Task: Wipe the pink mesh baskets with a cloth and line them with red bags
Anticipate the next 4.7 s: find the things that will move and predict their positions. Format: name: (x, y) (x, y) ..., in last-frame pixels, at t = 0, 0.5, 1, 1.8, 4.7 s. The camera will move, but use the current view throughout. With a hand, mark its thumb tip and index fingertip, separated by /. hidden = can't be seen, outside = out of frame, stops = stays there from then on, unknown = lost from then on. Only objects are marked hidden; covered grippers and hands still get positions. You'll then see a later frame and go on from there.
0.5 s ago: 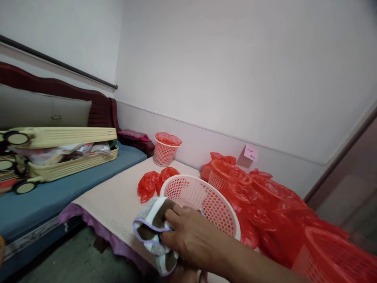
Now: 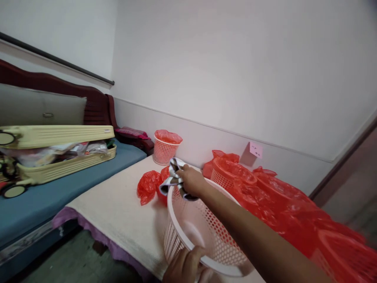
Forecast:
pale pink mesh basket: hidden (211, 224) (207, 227) (200, 229) (200, 222)
brown and white striped cloth: (176, 180) (209, 203) (256, 235) (240, 252) (247, 245)

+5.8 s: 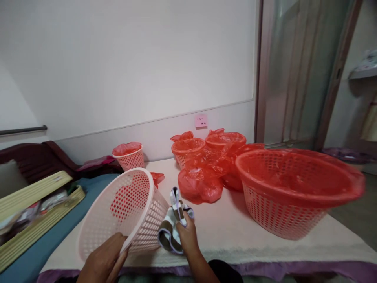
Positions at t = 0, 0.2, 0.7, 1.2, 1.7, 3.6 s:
pale pink mesh basket: (125, 216) (128, 218) (133, 210) (133, 208) (129, 223) (133, 223)
brown and white striped cloth: (174, 222) (179, 217) (170, 197) (177, 213) (177, 215) (172, 213)
left hand: (126, 250)/(128, 250) (131, 246)/(132, 251) (132, 236)/(129, 244) (126, 248)/(129, 245) (134, 268)/(139, 271) (143, 208)/(144, 210)
right hand: (178, 219)/(177, 211) (179, 221)/(177, 210) (172, 211)/(166, 198) (177, 216)/(174, 207) (175, 216)/(171, 208) (169, 230)/(164, 216)

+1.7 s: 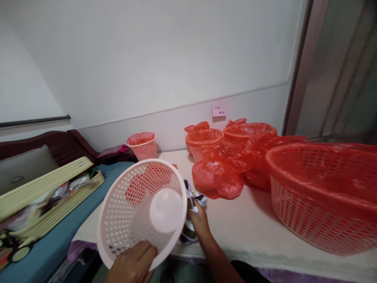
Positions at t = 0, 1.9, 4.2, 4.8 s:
pale pink mesh basket: (144, 214) (149, 216) (153, 207) (153, 205)
brown and white striped cloth: (192, 209) (188, 207) (192, 211) (182, 216)
left hand: (150, 259)/(155, 264) (158, 201)/(159, 202) (174, 213)/(172, 201) (180, 192)/(180, 191)
right hand: (189, 210)/(186, 201) (185, 225)/(179, 210) (189, 219)/(185, 211) (172, 243)/(173, 225)

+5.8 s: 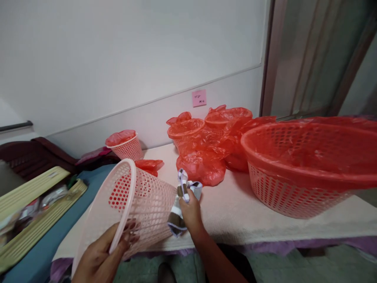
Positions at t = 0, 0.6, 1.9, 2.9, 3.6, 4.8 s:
pale pink mesh basket: (125, 216) (122, 215) (124, 204) hidden (134, 201) (127, 213)
brown and white striped cloth: (183, 201) (165, 203) (168, 209) (147, 216) (157, 221) (173, 211)
left hand: (131, 234)/(135, 220) (141, 209)/(143, 201) (156, 244)/(158, 212) unknown
right hand: (181, 198)/(179, 191) (167, 221)/(161, 207) (158, 229)/(161, 219) (150, 249)/(145, 231) (152, 244)/(149, 228) (165, 222)/(165, 211)

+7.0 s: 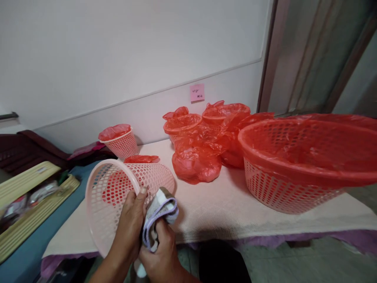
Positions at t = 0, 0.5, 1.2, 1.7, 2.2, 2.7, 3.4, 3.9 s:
pale pink mesh basket: (127, 200) (130, 202) (138, 190) (122, 208) (116, 197) (117, 212) (128, 200) (116, 200)
brown and white striped cloth: (159, 216) (175, 211) (138, 223) (175, 196) (146, 228) (171, 213) (157, 204) (173, 198)
left hand: (147, 185)/(150, 195) (132, 255)/(143, 239) (123, 211)/(123, 204) (107, 199)/(109, 196) (124, 187)/(124, 186) (139, 264)/(146, 233) (109, 213)/(112, 211) (89, 213)/(93, 204)
right hand: (144, 243)/(143, 213) (167, 208)/(169, 191) (137, 255)/(125, 231) (169, 207)/(169, 192) (128, 264)/(132, 225) (158, 218)/(160, 202) (152, 235)/(146, 215) (164, 210)/(164, 196)

